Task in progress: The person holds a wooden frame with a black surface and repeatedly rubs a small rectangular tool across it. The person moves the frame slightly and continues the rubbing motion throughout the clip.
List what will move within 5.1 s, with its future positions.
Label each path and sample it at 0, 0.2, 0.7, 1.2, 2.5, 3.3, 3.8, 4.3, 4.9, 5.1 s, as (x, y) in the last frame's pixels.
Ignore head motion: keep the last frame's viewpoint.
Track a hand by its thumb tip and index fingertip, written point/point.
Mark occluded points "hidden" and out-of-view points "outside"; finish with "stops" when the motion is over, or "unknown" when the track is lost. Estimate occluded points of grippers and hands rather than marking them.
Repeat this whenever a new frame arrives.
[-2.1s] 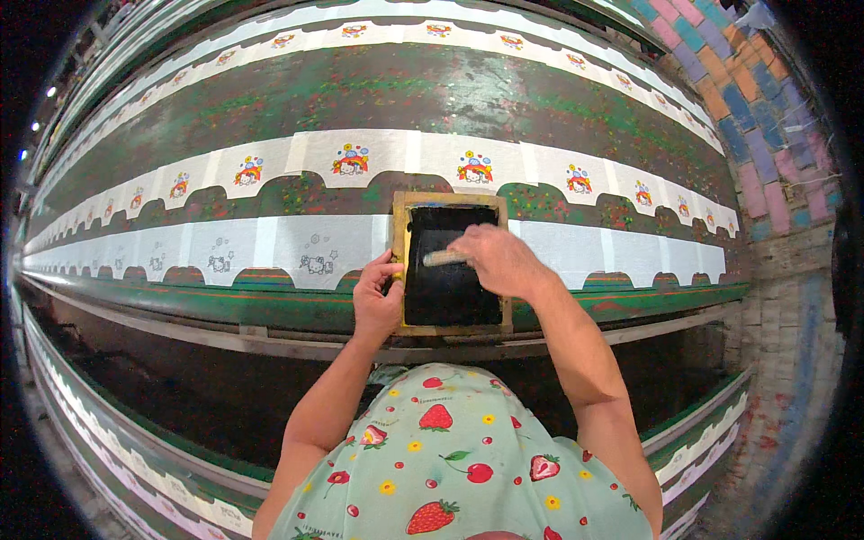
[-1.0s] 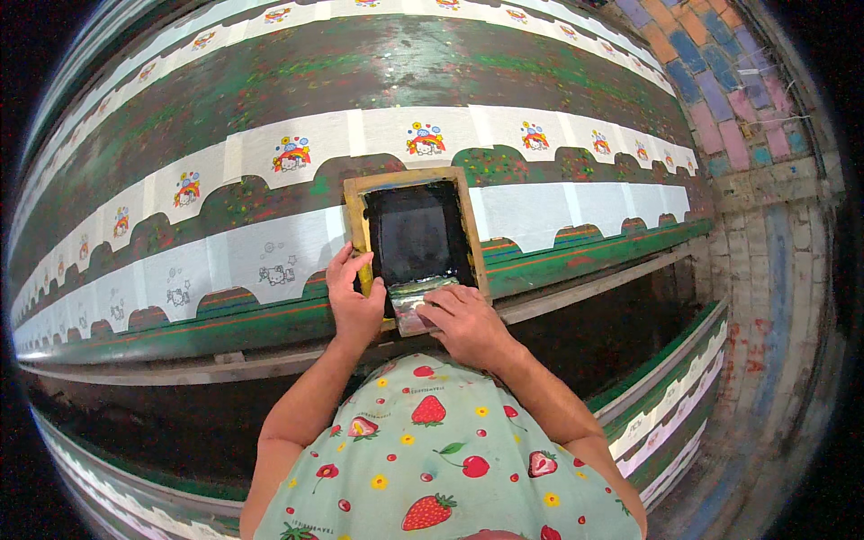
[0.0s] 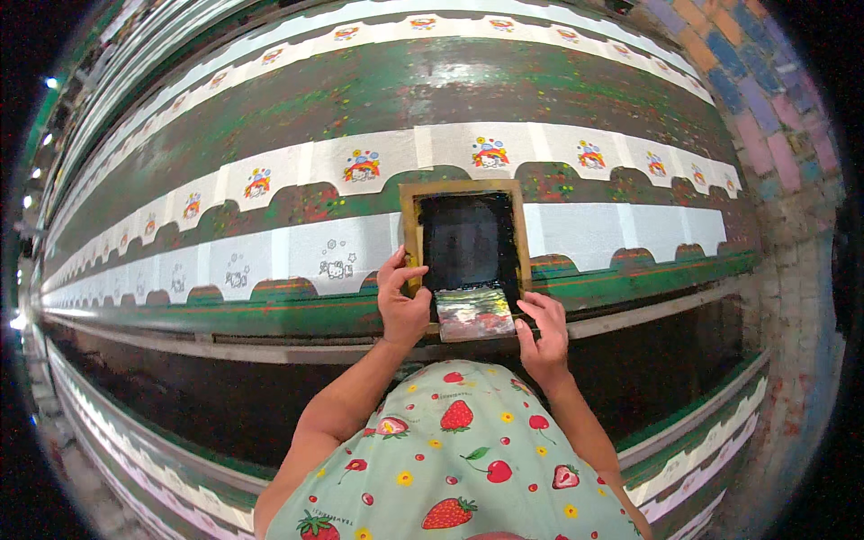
wooden screen-printing frame with black mesh: (466, 254) (469, 254) (472, 254) (475, 258) (497, 248) (583, 244) (585, 243) (587, 244) (580, 246) (574, 243)
small paint-stained rectangular squeegee: (475, 313) (475, 313) (475, 299) (472, 231) (506, 312) (594, 300) (597, 272) (588, 222) (594, 298) (595, 299)
left hand: (420, 289)/(424, 271) (424, 288)/(427, 270) (426, 284)/(427, 267) (425, 282)/(426, 262) (450, 286)/(455, 266) (544, 277)/(551, 260) (547, 274)/(550, 258) (550, 271)/(555, 253) (544, 277)/(547, 253) (536, 279)/(544, 258)
right hand: (515, 324)/(518, 305) (494, 340)/(493, 318) (500, 301)/(483, 292) (498, 240)/(477, 227) (550, 314)/(553, 294) (600, 323)/(601, 303) (620, 272)/(604, 263) (613, 232)/(594, 219) (604, 311)/(594, 297) (607, 319)/(609, 297)

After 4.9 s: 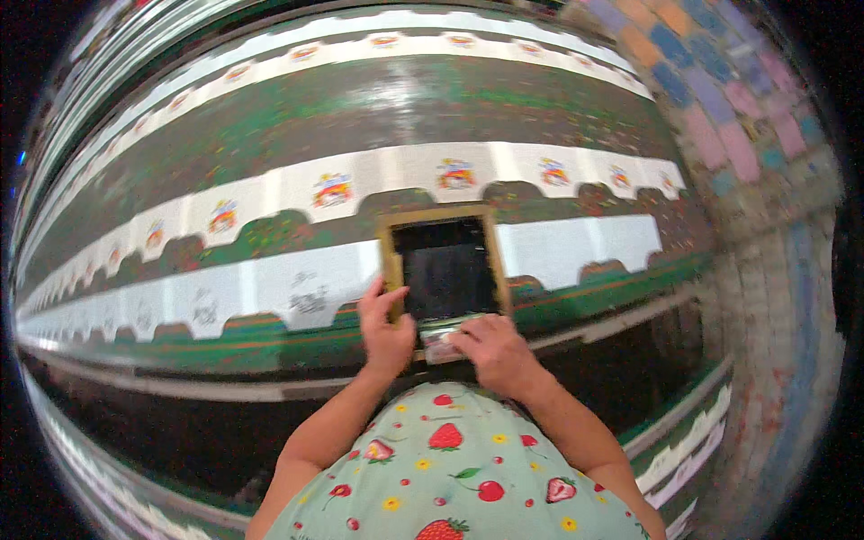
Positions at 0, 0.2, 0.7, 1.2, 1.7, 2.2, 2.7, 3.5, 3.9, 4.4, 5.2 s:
wooden screen-printing frame with black mesh: (445, 279) (439, 276) (532, 265) (551, 263) (554, 267) (554, 269) (554, 267) (626, 256) stops
small paint-stained rectangular squeegee: (455, 339) (453, 341) (545, 324) (570, 316) (558, 256) (554, 254) (570, 313) (636, 303) (647, 297) (647, 282) (641, 273)
left hand: (403, 316)/(403, 291) (393, 319)/(398, 296) (488, 305)/(499, 287) (516, 300)/(522, 282) (512, 294)/(517, 277) (514, 299)/(524, 282) (517, 295)/(519, 276) (597, 289)/(606, 272) (604, 283)/(612, 268) (601, 280)/(605, 265) (608, 283)/(611, 265)
right hand: (469, 354)/(455, 339) (473, 362)/(471, 338) (575, 323)/(580, 302) (574, 334)/(566, 318) (573, 257)/(560, 253) (571, 261)/(553, 250) (574, 327)/(562, 314) (654, 303)/(655, 287) (654, 311)/(657, 295) (659, 281)/(650, 275) (650, 278)/(642, 271)

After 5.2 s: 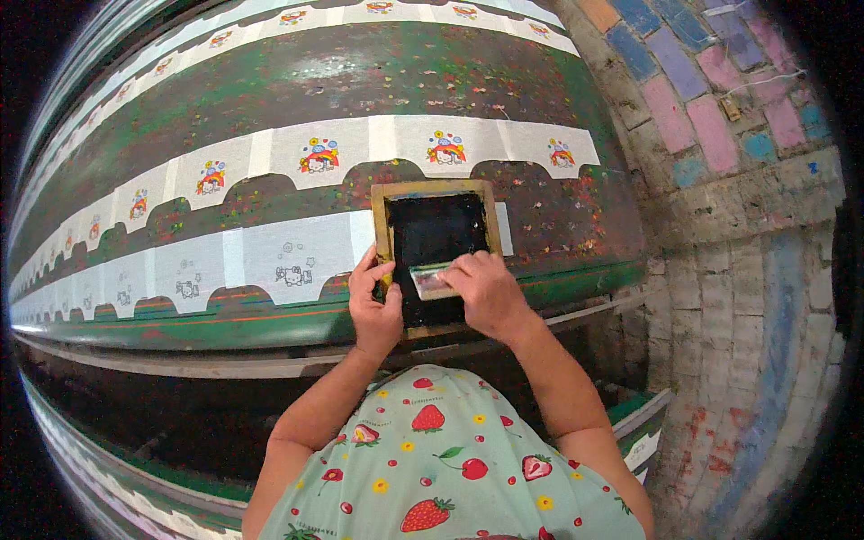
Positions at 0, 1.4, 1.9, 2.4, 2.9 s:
wooden screen-printing frame with black mesh: (439, 256) (497, 225) (550, 218) (585, 243) (600, 236)
small paint-stained rectangular squeegee: (443, 279) (498, 297) (544, 277) (582, 294) (594, 284)
left hand: (393, 287)/(391, 265) (452, 266)/(450, 230) (504, 242)/(508, 209) (557, 267)/(560, 239) (574, 252)/(576, 231)
right hand: (459, 288)/(446, 277) (645, 195)/(633, 185) (603, 266)/(585, 248) (605, 282)/(595, 270) (617, 277)/(598, 267)

